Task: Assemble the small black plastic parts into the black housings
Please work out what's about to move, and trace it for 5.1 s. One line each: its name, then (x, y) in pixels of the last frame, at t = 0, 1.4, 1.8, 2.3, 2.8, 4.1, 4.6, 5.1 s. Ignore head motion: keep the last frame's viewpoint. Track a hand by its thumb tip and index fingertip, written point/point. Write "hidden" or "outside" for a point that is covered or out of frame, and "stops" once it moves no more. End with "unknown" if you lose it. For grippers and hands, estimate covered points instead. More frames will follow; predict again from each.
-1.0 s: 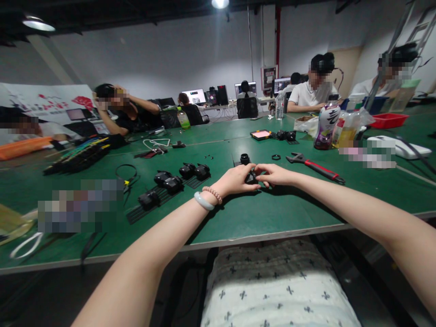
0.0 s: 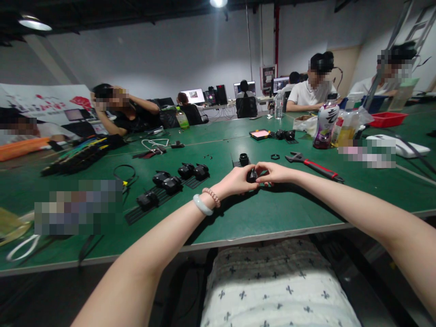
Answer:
right hand: (258, 182)/(255, 175) (259, 179)/(256, 174) (257, 173)/(260, 180) (259, 165)/(256, 169) (258, 169)/(259, 174) (257, 165)/(257, 172) stops

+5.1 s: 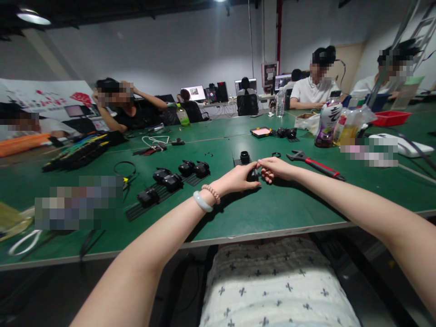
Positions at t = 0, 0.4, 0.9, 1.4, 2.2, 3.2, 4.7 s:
right hand: (258, 162)/(257, 169) (257, 167)/(259, 174) (257, 168)/(257, 174) stops

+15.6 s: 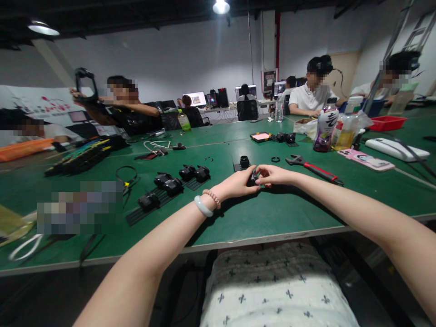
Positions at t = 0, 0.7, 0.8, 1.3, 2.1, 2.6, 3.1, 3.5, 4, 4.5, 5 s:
black plastic housing with round nut: (253, 180) (252, 180) (253, 181) (252, 179) (245, 176) (244, 174) (242, 174) (241, 174) (244, 176) stops
adjustable wrench with red and black handle: (313, 167) (313, 167) (313, 167) (313, 163) (309, 147) (279, 166) (279, 167) (277, 169) (273, 175) stops
left hand: (260, 189)/(262, 170) (260, 189)/(261, 169) (260, 189)/(259, 167) (259, 189)/(257, 166) (251, 184)/(250, 166) (245, 183)/(255, 166) (240, 182)/(251, 168) (248, 184)/(253, 174) (255, 182)/(254, 181) (257, 175)/(256, 174) (255, 171)/(254, 170)
right hand: (257, 183)/(256, 177) (256, 178)/(256, 178) (260, 172)/(261, 168) (300, 170)/(302, 165) (299, 151)/(302, 147) (275, 170)/(272, 163) (275, 172)/(272, 167) (274, 174)/(271, 171) (271, 180)/(267, 176) stops

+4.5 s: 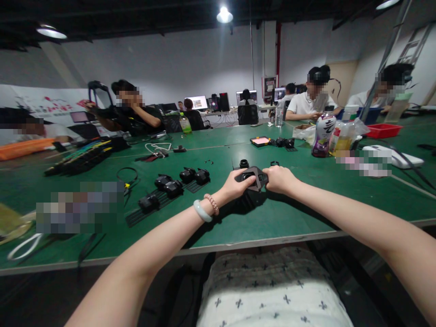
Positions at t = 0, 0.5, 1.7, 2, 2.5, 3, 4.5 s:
black plastic housing with round nut: (247, 179) (246, 179) (245, 181) (246, 184) (248, 188) stops
adjustable wrench with red and black handle: (274, 179) (273, 179) (277, 170) (275, 176) (273, 179) stops
left hand: (257, 178)/(256, 177) (255, 175)/(254, 174) (245, 182)/(251, 183) (246, 185)/(245, 187) (249, 192)/(250, 194) (249, 189)/(247, 191) (251, 189)/(248, 191)
right hand: (269, 181)/(265, 179) (268, 180)/(265, 178) (274, 172)/(271, 167) (269, 179)/(267, 173) (267, 181)/(265, 176) stops

